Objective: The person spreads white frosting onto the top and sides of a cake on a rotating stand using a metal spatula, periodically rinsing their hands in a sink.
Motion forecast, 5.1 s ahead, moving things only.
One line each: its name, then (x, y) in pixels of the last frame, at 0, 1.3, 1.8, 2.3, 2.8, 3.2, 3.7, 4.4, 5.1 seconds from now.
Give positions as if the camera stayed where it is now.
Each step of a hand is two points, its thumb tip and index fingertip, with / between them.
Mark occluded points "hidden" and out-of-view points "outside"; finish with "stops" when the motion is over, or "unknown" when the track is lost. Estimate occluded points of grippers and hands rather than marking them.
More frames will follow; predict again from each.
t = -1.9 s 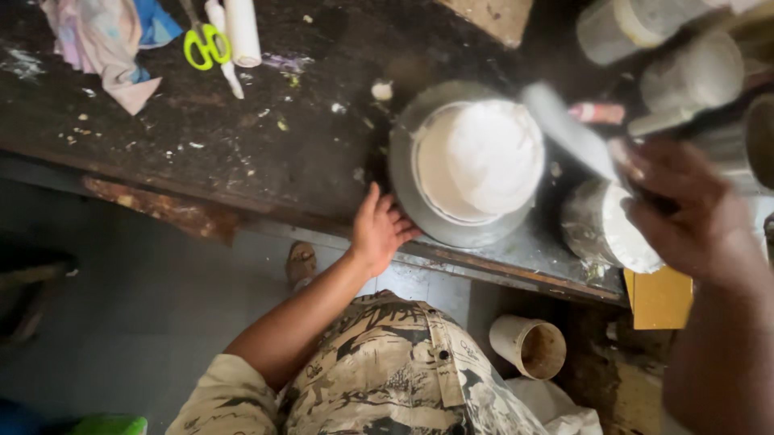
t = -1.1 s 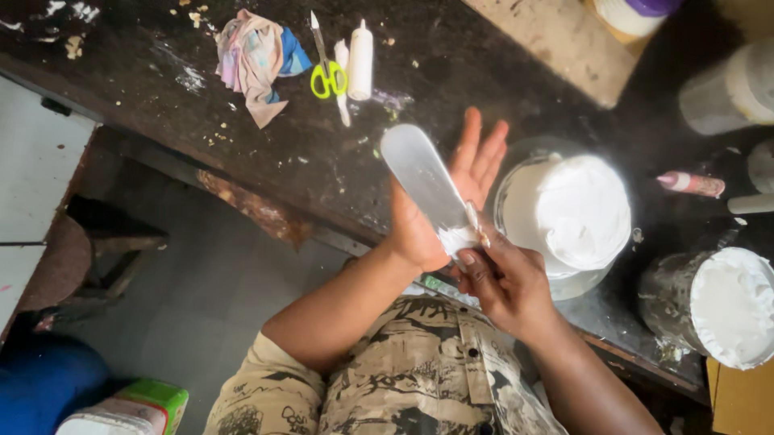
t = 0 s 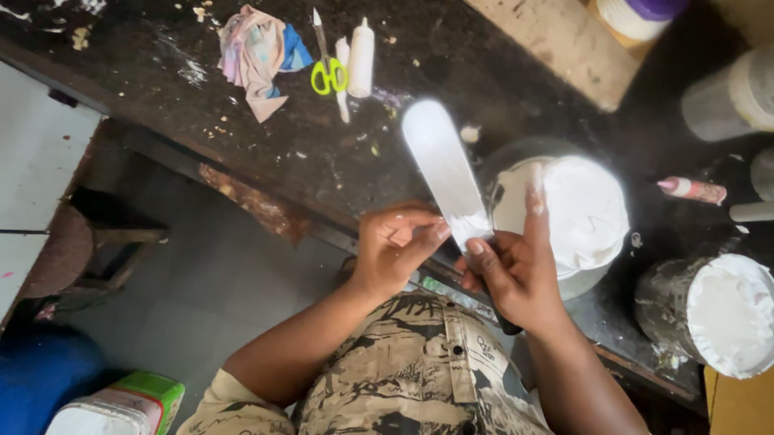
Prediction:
metal spatula with black handle: (463, 211) (614, 146) (600, 139) (607, 130) (621, 108) (590, 84) (576, 180) (626, 111) (624, 163)
round grey cake turntable: (550, 220) (536, 186) (522, 173) (522, 171) (521, 184) (528, 187) (538, 179) stops
white frosted cake: (566, 215) (549, 175) (536, 159) (537, 155) (538, 175) (546, 180) (553, 172) stops
left hand: (439, 232)/(446, 224) (482, 217)/(482, 224) (413, 170)/(460, 180) (413, 168)/(468, 185) (463, 202)/(470, 210) (476, 239)/(473, 240) (492, 256)/(495, 257) (491, 255)/(492, 259) (480, 237)/(484, 239)
right hand: (476, 247)/(539, 179) (581, 189)/(559, 179) (562, 184)/(554, 182) (560, 174)/(524, 169) (583, 125)/(566, 128) (651, 81)/(650, 80) (607, 176)/(618, 176) (612, 153)/(548, 142) (602, 184)/(587, 178)

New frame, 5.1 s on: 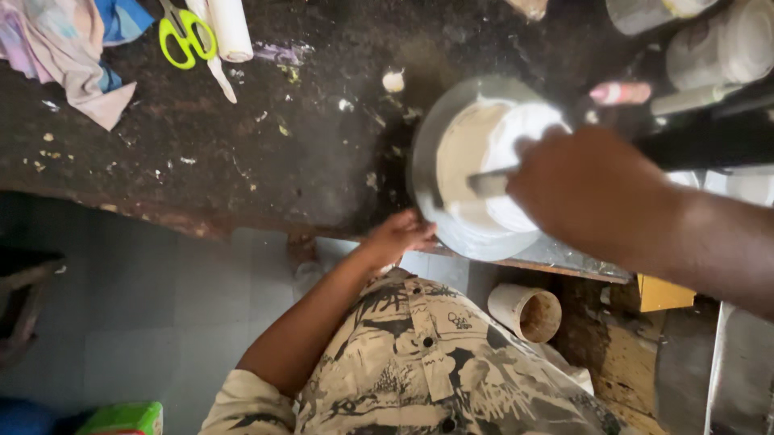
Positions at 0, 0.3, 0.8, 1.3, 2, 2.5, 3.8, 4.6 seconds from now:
metal spatula with black handle: (593, 163) (580, 163) (578, 163) (574, 165) (568, 183) (567, 187) (588, 196) (533, 231)
round grey cake turntable: (489, 168) (487, 166) (484, 175) (479, 176) (468, 180) (465, 180) (461, 175) (470, 189)
white frosted cake: (505, 164) (504, 162) (501, 170) (497, 170) (490, 174) (488, 178) (475, 170) (482, 183)
left hand: (435, 230)/(438, 225) (433, 226)/(441, 219) (412, 185)/(424, 189) (361, 182)/(421, 194) (334, 174)/(404, 187) (336, 170)/(404, 193) (388, 180)/(385, 160) (525, 301)/(496, 294)
right hand: (571, 190)/(551, 179) (558, 178)/(525, 167) (556, 196)/(519, 186) (550, 210)/(506, 200) (557, 234)/(515, 224) (562, 249)/(528, 227) (614, 254)/(619, 236) (683, 252)/(691, 238)

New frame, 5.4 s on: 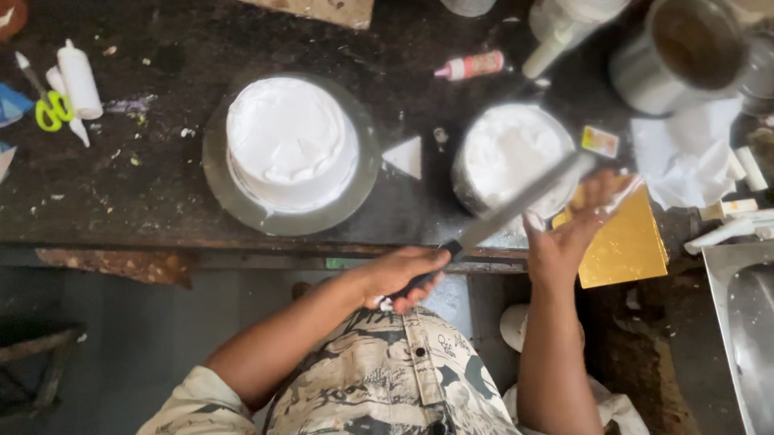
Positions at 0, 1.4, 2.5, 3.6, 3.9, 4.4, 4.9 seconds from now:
metal spatula with black handle: (490, 225) (370, 83) stops
round grey cake turntable: (291, 155) (318, 144) (356, 140) (309, 134) (309, 129) (310, 133) (304, 129)
white frosted cake: (290, 144) (319, 132) (357, 132) (307, 123) stops
white triangular cake scraper: (405, 157) (425, 154) (471, 146) (348, 161) (352, 161) (346, 165) (345, 172)
left hand: (445, 253)/(433, 275) (306, 234)/(305, 228) (298, 92)/(302, 102) (268, 203)/(273, 208) (299, 231)/(303, 226) (286, 213)/(302, 215) (305, 248)/(309, 233)
right hand: (517, 213)/(588, 177) (424, 178)/(443, 170) (483, 176)/(485, 173) (362, 207)/(364, 195) (363, 207)/(365, 197) (362, 209)/(363, 200) (366, 219)/(368, 209)

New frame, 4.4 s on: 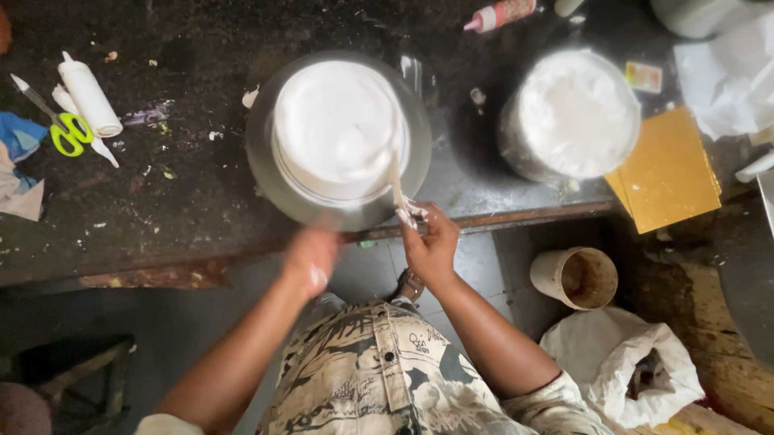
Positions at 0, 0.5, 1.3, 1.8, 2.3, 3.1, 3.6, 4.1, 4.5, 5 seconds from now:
round grey cake turntable: (339, 141) (340, 142) (340, 144) (345, 146) (347, 129) (346, 142) (345, 135) (350, 138) (357, 138) (363, 138)
white frosted cake: (339, 130) (342, 131) (338, 135) (345, 135) (348, 119) (350, 131) (347, 127) (352, 130) (358, 129) (363, 129)
white triangular cake scraper: (398, 187) (398, 191) (521, 171) (423, 168) (413, 173) (406, 190) (401, 193) (399, 196) (403, 195) (402, 229)
left hand: (316, 219)/(332, 217) (344, 254)/(344, 237) (270, 103)/(272, 111) (315, 242)/(322, 239) (328, 228)/(336, 217) (316, 222)/(324, 214) (316, 232)/(325, 236) (352, 254)/(356, 248) (316, 229)/(331, 221) (291, 197)/(299, 188)
right hand: (404, 215)/(404, 204) (409, 223)/(410, 212) (534, 204)/(528, 185) (433, 199)/(433, 195) (422, 206)/(418, 192) (413, 224)/(410, 206) (409, 229)/(406, 208) (406, 233)/(402, 210) (411, 231)/(409, 209) (434, 251)/(428, 241)

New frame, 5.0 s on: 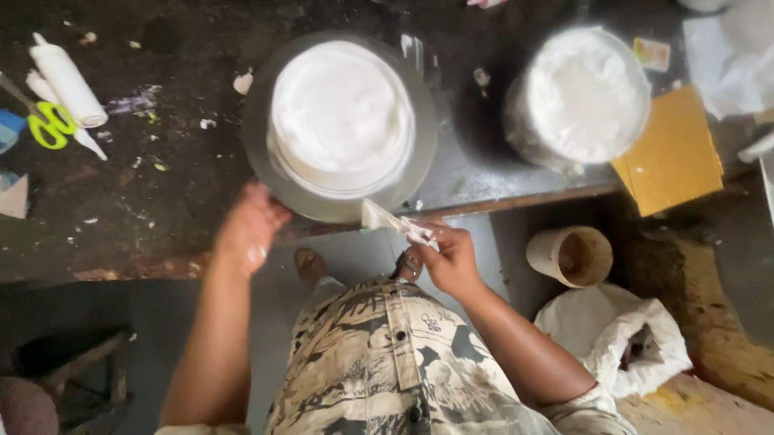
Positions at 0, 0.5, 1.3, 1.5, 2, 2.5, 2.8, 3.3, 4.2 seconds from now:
round grey cake turntable: (340, 127) (325, 130) (308, 128) (312, 117) (319, 121) (316, 120) (314, 122) (297, 127) (278, 128)
white frosted cake: (340, 117) (324, 120) (305, 117) (312, 105) (319, 111) (315, 111) (313, 112) (296, 116) (274, 117)
white triangular cake scraper: (385, 219) (505, 145) (387, 167) (383, 167) (385, 175) (381, 172) (381, 173) (475, 150) (385, 134)
left hand: (269, 192)/(276, 182) (228, 127)/(239, 125) (213, 162)/(228, 167) (337, 234)/(343, 227) (279, 200)/(285, 198) (327, 223)/(329, 216) (361, 261)/(366, 253) (239, 185)/(259, 174) (225, 158)/(235, 157)
right hand: (418, 239)/(412, 230) (505, 178)/(502, 158) (398, 198)/(392, 189) (395, 201)/(389, 189) (395, 210)/(390, 197) (392, 209)/(389, 197) (394, 211)/(390, 200) (504, 188)/(501, 183) (404, 163)/(406, 163)

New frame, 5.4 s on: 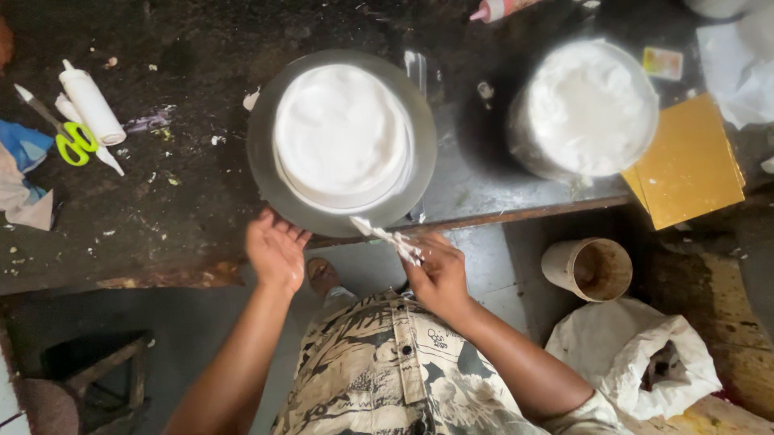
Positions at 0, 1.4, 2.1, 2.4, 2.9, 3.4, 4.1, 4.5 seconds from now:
metal spatula with black handle: (418, 85) (484, 143) (606, 269) (451, 200) (502, 190) (517, 194) (476, 187) (460, 140)
round grey cake turntable: (341, 144) (266, 207) stops
white frosted cake: (342, 135) (258, 202) stops
white triangular cake scraper: (382, 234) (417, 206) stops
left hand: (265, 217)/(280, 203) (418, 274)/(418, 255) (475, 295)/(470, 266) (411, 276)/(394, 251) (445, 249)/(424, 231) (480, 250)/(472, 272) (427, 271)/(409, 257) (321, 249)/(279, 208)
right hand: (410, 257)/(401, 242) (461, 198)/(484, 167) (754, 209)/outside (567, 171)/(568, 144) (546, 226)/(530, 155) (543, 180)/(541, 134) (633, 148)/(640, 130) (454, 174)/(454, 148)

